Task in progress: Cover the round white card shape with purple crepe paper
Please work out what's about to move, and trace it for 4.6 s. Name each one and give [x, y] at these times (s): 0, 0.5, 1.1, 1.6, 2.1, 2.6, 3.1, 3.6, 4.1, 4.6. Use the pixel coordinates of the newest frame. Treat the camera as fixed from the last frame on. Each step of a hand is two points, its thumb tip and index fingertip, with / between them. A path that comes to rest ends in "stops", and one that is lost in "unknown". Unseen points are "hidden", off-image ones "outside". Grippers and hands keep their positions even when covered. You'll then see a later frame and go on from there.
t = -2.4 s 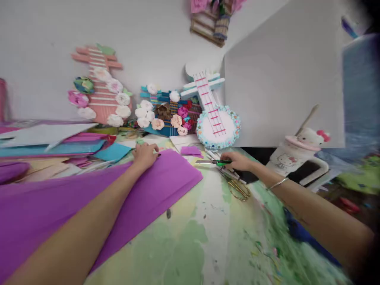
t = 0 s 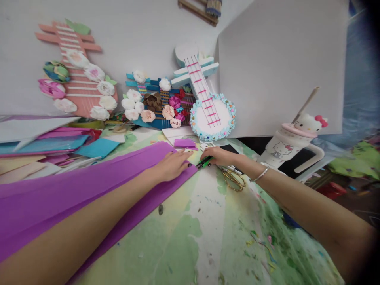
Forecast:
green and black utility knife: [205, 162] [205, 164] [206, 164] [206, 164] [206, 165] [208, 167] [209, 166] [209, 166] [207, 168] [204, 170]
left hand: [188, 163]/[193, 153] [195, 178]/[196, 164] unknown

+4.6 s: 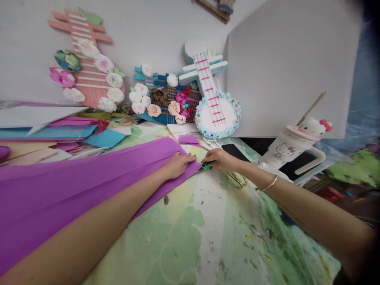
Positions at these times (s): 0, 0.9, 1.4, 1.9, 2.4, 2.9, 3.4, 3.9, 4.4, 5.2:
large purple crepe paper sheet: [107, 181] [107, 181] [104, 182] [102, 183] [100, 184] [83, 180] [73, 196] [68, 198] [62, 207] [59, 207]
green and black utility knife: [207, 166] [205, 167] [204, 169] [204, 170] [200, 172] [193, 175] [191, 179] [190, 178] [195, 178] [196, 180]
left hand: [188, 162]/[198, 160] [188, 161]/[198, 161] [188, 160]/[197, 159] [188, 160]/[197, 158] [189, 161]/[198, 160] [172, 162]/[182, 158] [166, 175]/[176, 168] [166, 180]/[176, 168] [167, 195]/[169, 187] [160, 191]/[172, 188]
right hand: [210, 164]/[201, 164] [211, 166]/[200, 165] [210, 167]/[198, 166] [210, 168]/[197, 167] [205, 172]/[192, 171] [200, 173]/[185, 174] [198, 179]/[183, 178] [197, 178]/[181, 177] [204, 180]/[195, 175] [207, 179]/[194, 177]

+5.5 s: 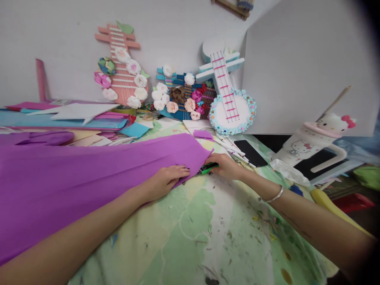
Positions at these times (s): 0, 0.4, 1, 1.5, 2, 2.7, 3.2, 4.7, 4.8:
green and black utility knife: [207, 169] [207, 172] [209, 173] [209, 169] [203, 170] [200, 171] [203, 172] [196, 178] [196, 178]
left hand: [180, 177]/[193, 175] [182, 181]/[194, 177] [180, 179]/[194, 174] [178, 173]/[190, 170] [178, 175]/[189, 173] [176, 172]/[188, 170] [175, 174]/[187, 170] [171, 177]/[181, 173] [164, 188]/[175, 183]
right hand: [212, 170]/[202, 167] [215, 174]/[205, 170] [219, 175]/[209, 171] [217, 171]/[208, 166] [208, 172]/[199, 169] [206, 173]/[197, 170] [208, 176]/[200, 171] [203, 179]/[193, 176] [203, 179]/[195, 176]

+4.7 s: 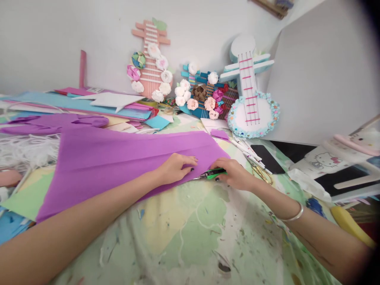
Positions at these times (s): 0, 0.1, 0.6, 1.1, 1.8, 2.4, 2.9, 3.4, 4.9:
large purple crepe paper sheet: [137, 162] [137, 161] [135, 166] [133, 165] [134, 166] [135, 166] [135, 165] [135, 166] [162, 163]
green and black utility knife: [212, 174] [212, 174] [209, 175] [204, 174] [212, 178] [211, 179] [209, 180] [207, 179] [277, 165]
left hand: [190, 170]/[200, 167] [184, 179]/[193, 176] [172, 204]/[184, 182] [171, 203]/[183, 180] [172, 209]/[184, 179] [172, 211]/[183, 177] [173, 210]/[181, 175] [172, 209]/[181, 174] [238, 161]/[234, 155]
right hand: [219, 176]/[210, 172] [219, 177]/[211, 172] [214, 177]/[206, 172] [209, 177]/[200, 173] [217, 180]/[209, 176] [217, 183]/[209, 178] [216, 185]/[208, 178] [213, 183]/[206, 178] [275, 166]/[276, 162]

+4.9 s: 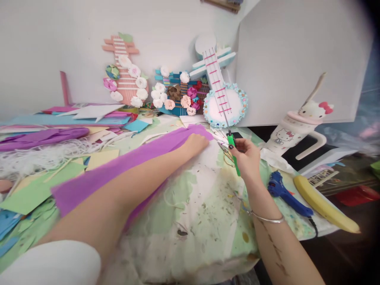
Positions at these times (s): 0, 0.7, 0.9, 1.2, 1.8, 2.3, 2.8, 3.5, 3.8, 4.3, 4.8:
large purple crepe paper sheet: [137, 160] [163, 190] [162, 184] [159, 171] [157, 161] [154, 159] [155, 159] [155, 158] [154, 158] [152, 162] [149, 154]
green and black utility knife: [232, 146] [229, 143] [229, 139] [235, 145] [220, 152] [224, 156] [220, 167] [216, 165] [213, 165] [213, 163] [207, 162]
left hand: [208, 149]/[205, 144] [172, 151]/[163, 148] [169, 150]/[166, 146] [169, 132]/[170, 128] [164, 140]/[166, 135] [154, 143]/[154, 139] [149, 139]/[150, 138] unknown
right hand: [229, 147]/[232, 143] [226, 148]/[230, 145] [228, 147]/[231, 144] [233, 143]/[232, 141] [222, 155]/[220, 155] [222, 156]/[223, 157] [222, 173]/[226, 168] [221, 170]/[217, 166] [220, 169]/[213, 164] [221, 165]/[211, 162] [217, 163]/[203, 159]

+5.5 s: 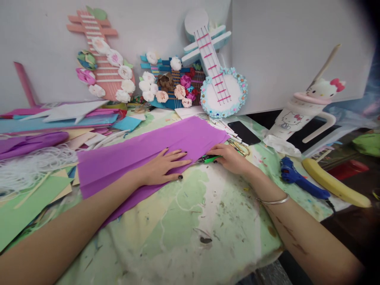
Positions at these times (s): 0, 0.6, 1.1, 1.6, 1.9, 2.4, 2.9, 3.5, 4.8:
green and black utility knife: [209, 159] [211, 161] [210, 161] [208, 161] [205, 162] [204, 163] [200, 167] [193, 171] [190, 176]
right hand: [218, 158]/[204, 155] [221, 160]/[206, 156] [219, 159]/[205, 157] [218, 159]/[204, 157] [215, 160]/[200, 157] [213, 160]/[199, 158] [210, 164]/[196, 162] [205, 168]/[190, 167] [202, 172]/[186, 171]

